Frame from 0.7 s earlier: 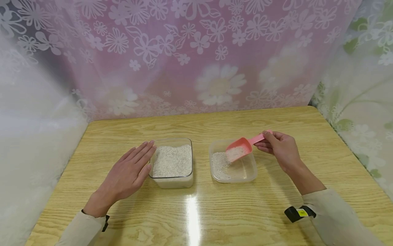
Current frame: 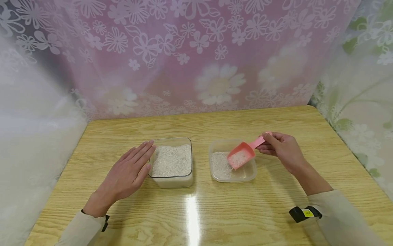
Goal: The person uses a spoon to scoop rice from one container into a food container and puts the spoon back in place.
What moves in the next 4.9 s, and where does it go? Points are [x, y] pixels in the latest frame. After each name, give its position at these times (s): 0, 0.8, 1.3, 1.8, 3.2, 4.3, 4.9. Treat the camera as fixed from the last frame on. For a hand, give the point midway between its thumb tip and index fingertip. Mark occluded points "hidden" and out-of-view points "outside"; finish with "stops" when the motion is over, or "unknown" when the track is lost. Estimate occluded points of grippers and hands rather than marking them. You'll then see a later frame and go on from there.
pink plastic scoop: [246, 152] [249, 154] [251, 153] [256, 144] [185, 145] [178, 157] [184, 151]
right hand: [265, 137] [265, 137] [263, 138] [274, 130] [200, 131] [192, 143] [205, 137]

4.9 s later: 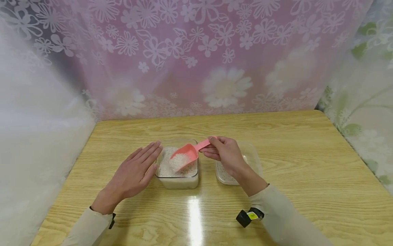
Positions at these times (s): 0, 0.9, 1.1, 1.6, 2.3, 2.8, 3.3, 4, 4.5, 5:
pink plastic scoop: [190, 152] [194, 144] [195, 143] [201, 138] [226, 135] [252, 139] [260, 143] [261, 143] [260, 142] [262, 140]
right hand: [211, 139] [216, 132] [216, 131] [224, 127] [249, 125] [274, 132] [282, 135] [285, 134] stops

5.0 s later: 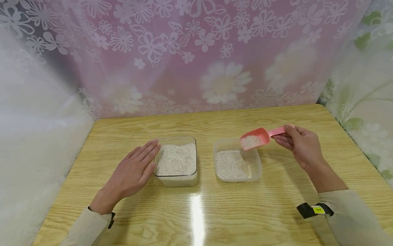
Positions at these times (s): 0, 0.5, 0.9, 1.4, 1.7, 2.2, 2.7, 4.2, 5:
pink plastic scoop: [262, 137] [264, 136] [264, 136] [267, 136] [268, 139] [270, 146] [270, 148] [186, 148] [176, 158]
right hand: [285, 127] [287, 126] [288, 126] [289, 125] [290, 127] [291, 133] [292, 134] [203, 131] [190, 142]

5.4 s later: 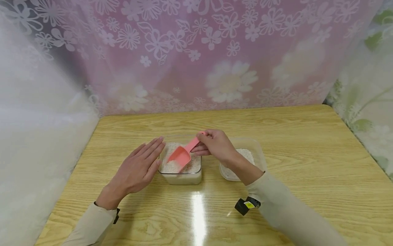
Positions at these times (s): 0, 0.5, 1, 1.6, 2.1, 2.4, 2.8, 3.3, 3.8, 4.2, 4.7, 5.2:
pink plastic scoop: [184, 154] [191, 148] [195, 141] [204, 135] [228, 132] [240, 134] [258, 144] [261, 148] [261, 151] [264, 151] [267, 149] [270, 149]
right hand: [200, 138] [211, 134] [216, 128] [226, 123] [249, 121] [260, 123] [277, 131] [280, 134] [279, 136] [283, 136] [287, 134] [289, 133]

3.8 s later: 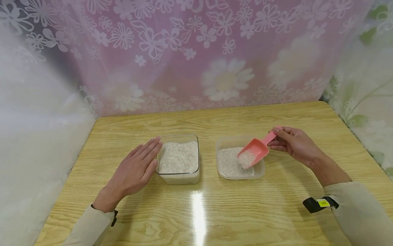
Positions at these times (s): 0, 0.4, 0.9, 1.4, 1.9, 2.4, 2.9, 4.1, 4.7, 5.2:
pink plastic scoop: [259, 149] [261, 149] [265, 147] [267, 147] [268, 148] [267, 145] [267, 140] [266, 135] [263, 125] [238, 125]
right hand: [276, 133] [279, 134] [284, 131] [286, 130] [285, 131] [286, 129] [286, 123] [288, 121] [286, 115] [261, 112]

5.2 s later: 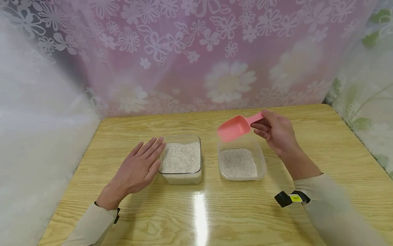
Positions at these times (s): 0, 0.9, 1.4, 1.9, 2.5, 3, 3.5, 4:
pink plastic scoop: [240, 126] [199, 134] [193, 140] [183, 147] [185, 151] [190, 144] [194, 139] [210, 133]
right hand: [263, 113] [218, 120] [209, 124] [197, 133] [200, 134] [210, 128] [216, 124] [231, 119]

